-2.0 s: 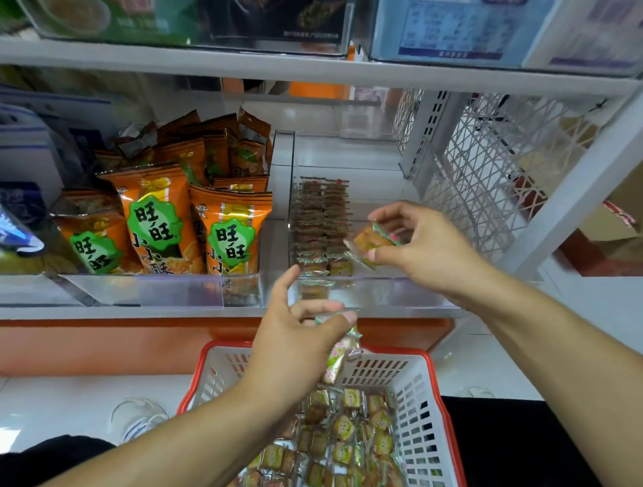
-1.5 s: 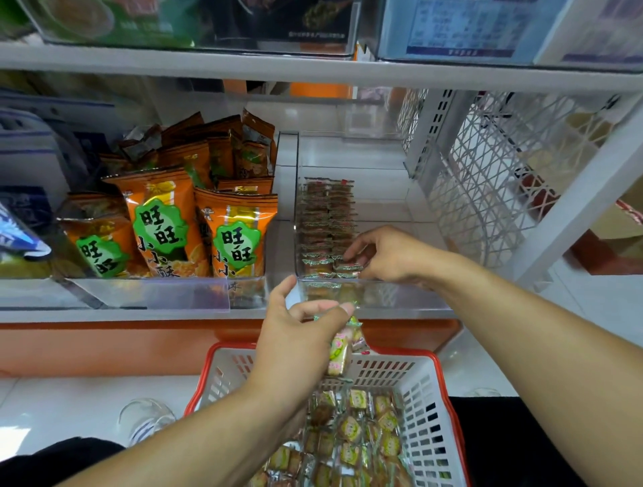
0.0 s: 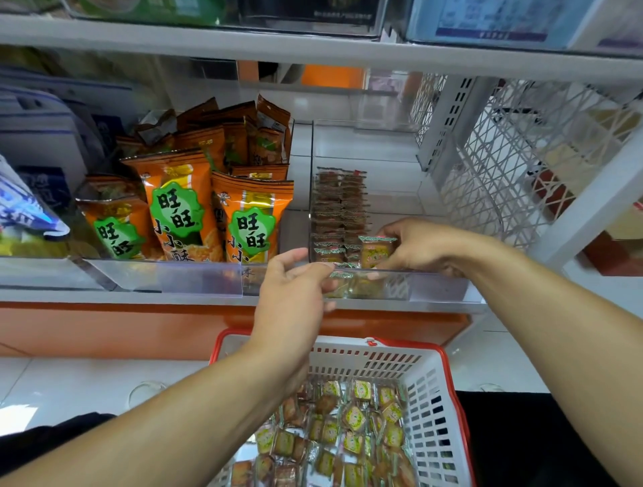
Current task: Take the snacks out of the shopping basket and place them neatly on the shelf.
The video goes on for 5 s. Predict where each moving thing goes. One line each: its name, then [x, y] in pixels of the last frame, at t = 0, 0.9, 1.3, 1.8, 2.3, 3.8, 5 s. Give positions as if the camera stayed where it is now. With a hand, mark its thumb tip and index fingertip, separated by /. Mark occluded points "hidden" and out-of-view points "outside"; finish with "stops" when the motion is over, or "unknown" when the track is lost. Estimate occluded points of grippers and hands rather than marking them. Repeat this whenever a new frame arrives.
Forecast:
small wrapped biscuit packet: [376, 251] [392, 198] [382, 184] [372, 183] stops
handful of wrapped biscuit packets: hidden hidden hidden hidden hidden [310, 430] [351, 297]
left hand: [325, 262]/[311, 247] [402, 289]/[409, 242] [381, 296]/[378, 253] [375, 288]/[381, 239] [329, 402]/[335, 388] [298, 424]/[304, 400] [351, 249]/[376, 270]
right hand: [368, 281]/[369, 248] [399, 211]/[399, 205] [397, 190]/[403, 171] [389, 186]/[393, 177] [374, 296]/[365, 301] [317, 440]/[309, 427] [374, 305]/[363, 275]

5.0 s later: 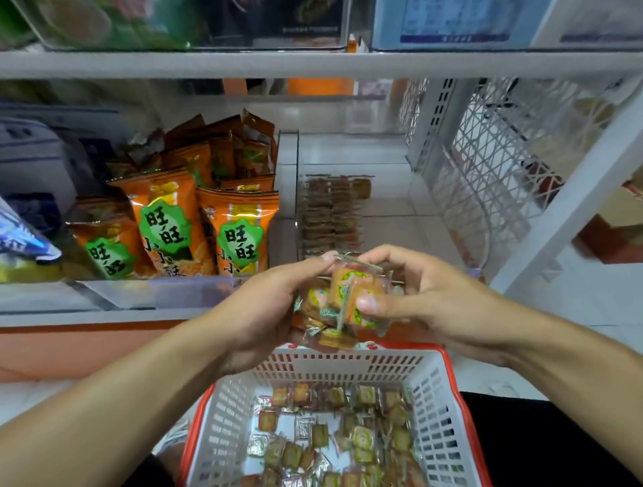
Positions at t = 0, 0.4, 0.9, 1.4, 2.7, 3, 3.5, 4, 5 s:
handful of wrapped biscuit packets: [340, 303] [343, 296] [332, 289] [332, 292] [332, 298] [334, 302] [327, 275] [331, 283] [337, 296]
stack of wrapped biscuit packets: hidden hidden [380, 246] [369, 253] [381, 242] [375, 254] [373, 278] [384, 265] [369, 254]
left hand: [337, 255]/[364, 274] [346, 262]/[369, 262] [330, 263]/[345, 259] [339, 266]/[346, 254] [347, 262]/[354, 268] [341, 250]/[363, 274] [330, 249]/[343, 250] [341, 267]/[342, 254] [345, 257]/[348, 252]
right hand: [361, 310]/[350, 280] [364, 261]/[350, 262] [388, 232]/[383, 239] [374, 268]/[360, 248] [395, 259]/[364, 244] [380, 279]/[372, 246] [389, 290]/[373, 260] [390, 289]/[370, 236] [383, 273]/[364, 230]

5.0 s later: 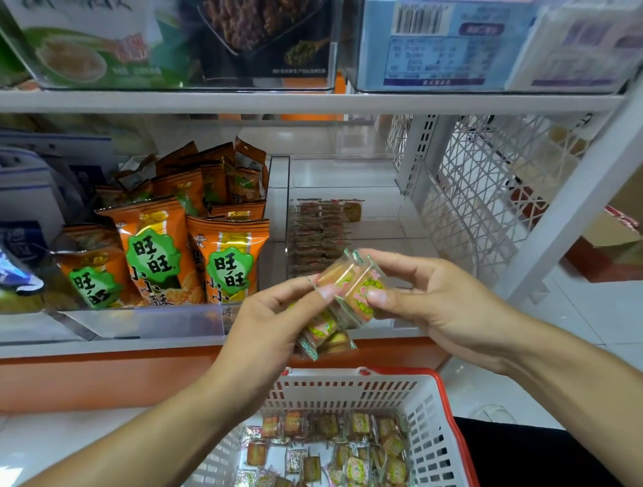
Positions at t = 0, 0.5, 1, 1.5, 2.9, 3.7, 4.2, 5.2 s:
handful of wrapped biscuit packets: [327, 326] [341, 316] [341, 309] [327, 294] [317, 283] [334, 288] [343, 278] [362, 241]
stack of wrapped biscuit packets: [357, 286] [375, 234] [355, 219] [348, 221] [348, 221] [348, 221] [348, 221] hidden
left hand: [334, 286]/[338, 280] [354, 274]/[335, 245] [345, 265]/[339, 257] [312, 241]/[330, 253] [304, 272]/[305, 259] [306, 274]/[316, 262] [332, 257]/[332, 242] [365, 356]/[361, 273]
right hand: [372, 302]/[353, 258] [372, 250]/[370, 221] [353, 215]/[371, 192] [347, 192]/[349, 177] [334, 280]/[311, 272] [340, 301]/[337, 248] [347, 289]/[334, 258] [361, 240]/[372, 210]

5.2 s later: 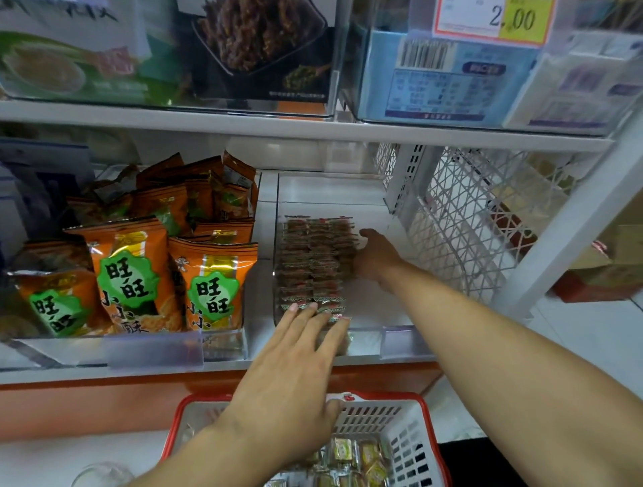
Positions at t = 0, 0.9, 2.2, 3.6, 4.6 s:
handful of wrapped biscuit packets: hidden hidden outside [308, 330] [326, 349]
left hand: [355, 389]/[353, 301] outside outside [306, 317]/[319, 297] [343, 356]/[346, 340]
right hand: [350, 260]/[362, 229] outside outside [368, 332]/[352, 298] [386, 304]/[394, 261]

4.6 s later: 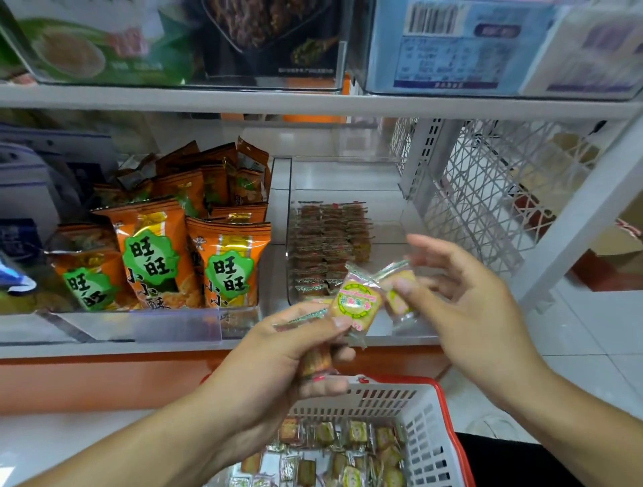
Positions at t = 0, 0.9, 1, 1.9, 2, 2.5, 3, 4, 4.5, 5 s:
handful of wrapped biscuit packets: [337, 321] [320, 308] [317, 312] [328, 289] [326, 290] [309, 306] [294, 329] [327, 288] [324, 260] [341, 305]
stack of wrapped biscuit packets: [400, 293] [391, 289] [382, 301] [369, 255] [366, 254] [357, 259] hidden hidden hidden hidden
left hand: [354, 328]/[356, 314] [332, 311]/[323, 303] [341, 316]/[328, 312] [335, 267]/[350, 289] [327, 267]/[346, 288] [302, 266]/[342, 279] [296, 286]/[347, 290] [291, 276]/[301, 264] [287, 261]/[304, 247] [318, 287]/[325, 279]
right hand: [397, 280]/[405, 238] [375, 315]/[372, 274] [377, 318]/[362, 273] [371, 269]/[366, 251] [373, 264]/[368, 248] [359, 226]/[358, 205] [352, 288]/[349, 251] [333, 303]/[314, 281] [344, 273]/[328, 259] [346, 325]/[345, 285]

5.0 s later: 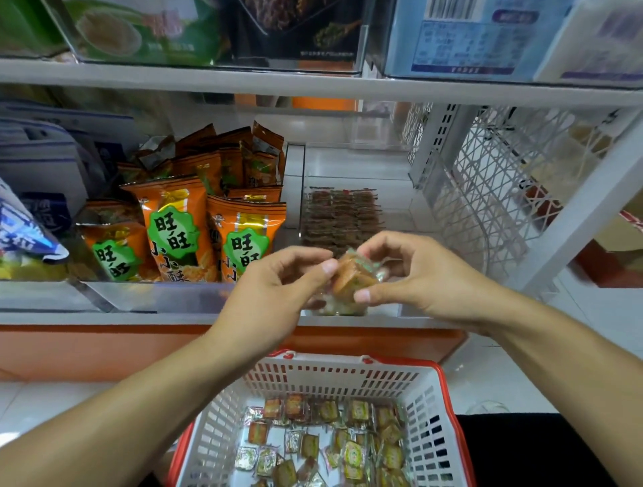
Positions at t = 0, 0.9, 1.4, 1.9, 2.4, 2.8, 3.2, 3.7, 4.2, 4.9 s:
handful of wrapped biscuit packets: [352, 281] [378, 263] [374, 261] [374, 261] [374, 261] [374, 261] [374, 261] hidden hidden hidden
handful of wrapped biscuit packets: hidden hidden hidden hidden outside [342, 478] [348, 370] [348, 304] [345, 303] [353, 306]
left hand: [331, 263]/[337, 257] [359, 356]/[368, 270] outside/[311, 458] outside/[317, 480] outside outside/[333, 482] [339, 378]/[360, 371] [337, 281]/[370, 290] [329, 274]/[332, 302] [334, 271]/[362, 298]
right hand: [356, 301]/[355, 264] [374, 268]/[389, 224] [342, 419]/[326, 415] outside/[359, 478] outside [352, 484]/[341, 462] [348, 363]/[336, 332] [353, 272]/[338, 247] [378, 301]/[352, 280] [373, 321]/[367, 273]

